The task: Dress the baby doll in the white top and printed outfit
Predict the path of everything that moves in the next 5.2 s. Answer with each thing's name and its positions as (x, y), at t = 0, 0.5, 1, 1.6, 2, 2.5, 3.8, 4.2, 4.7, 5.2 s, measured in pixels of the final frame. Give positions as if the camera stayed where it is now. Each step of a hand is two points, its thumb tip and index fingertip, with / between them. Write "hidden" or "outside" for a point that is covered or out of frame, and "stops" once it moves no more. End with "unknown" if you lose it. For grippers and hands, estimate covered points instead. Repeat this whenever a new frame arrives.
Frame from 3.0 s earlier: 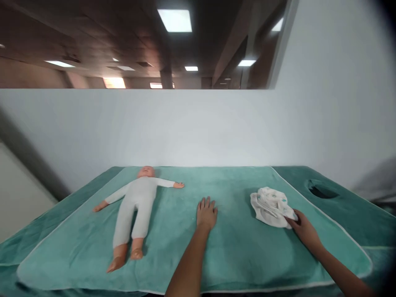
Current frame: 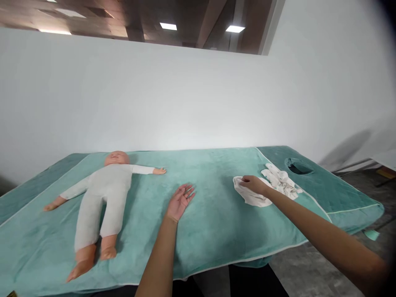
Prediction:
white baby top with printed sleeves: (251, 192) (203, 201) (212, 211) (200, 187) (194, 190) (205, 187) (203, 178) (204, 175) (202, 176) (203, 180)
left hand: (186, 190)/(188, 186) (193, 198)/(196, 189) (200, 202)/(199, 197) (169, 158)/(163, 164) (148, 165)/(150, 163) (170, 171)/(167, 172) (184, 172)/(182, 167) (203, 193)/(204, 191) (199, 193)/(200, 193) (165, 182)/(165, 183)
right hand: (239, 183)/(242, 185) (187, 184)/(191, 191) (194, 197)/(192, 197) (204, 165)/(206, 160) (225, 164)/(225, 162) (232, 155)/(226, 155) (228, 167)/(230, 164) (239, 162)/(238, 158) (229, 188)/(226, 187) (245, 173)/(247, 172)

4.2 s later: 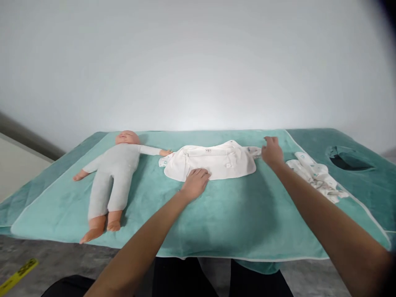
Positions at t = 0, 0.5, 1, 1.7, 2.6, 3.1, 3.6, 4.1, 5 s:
left hand: (208, 181)/(210, 177) (203, 180)/(204, 179) (167, 165)/(168, 166) (156, 155)/(154, 155) unknown
right hand: (255, 148)/(255, 143) (239, 178)/(236, 176) (262, 161)/(265, 161) (265, 146)/(266, 150) (252, 152)/(252, 152) (237, 179)/(230, 179) (230, 179)/(227, 178) (218, 154)/(219, 150) (239, 187)/(235, 183)

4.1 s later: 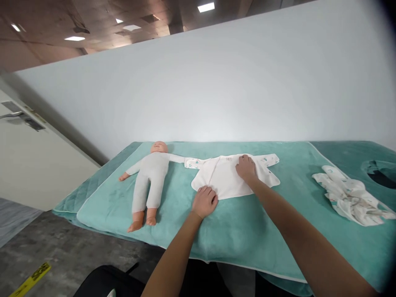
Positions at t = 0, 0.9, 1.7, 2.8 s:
left hand: (217, 196)/(215, 198) (212, 192)/(211, 198) (211, 192)/(209, 196) (209, 191)/(208, 195)
right hand: (239, 163)/(240, 159) (263, 196)/(258, 192) (250, 188)/(244, 182) (226, 168)/(232, 160)

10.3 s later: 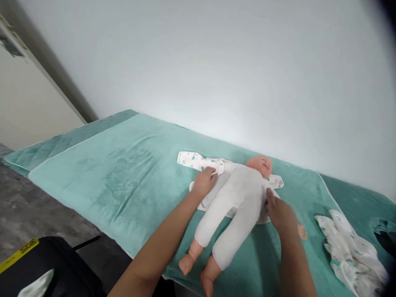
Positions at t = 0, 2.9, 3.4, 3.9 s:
baby doll: (241, 196) (220, 169) (227, 175) (227, 180)
white baby top with printed sleeves: (213, 175) hidden (248, 191) (237, 175)
left hand: (215, 174)/(216, 172) (242, 164)/(244, 166) (250, 174)/(253, 168) (227, 163)/(226, 155)

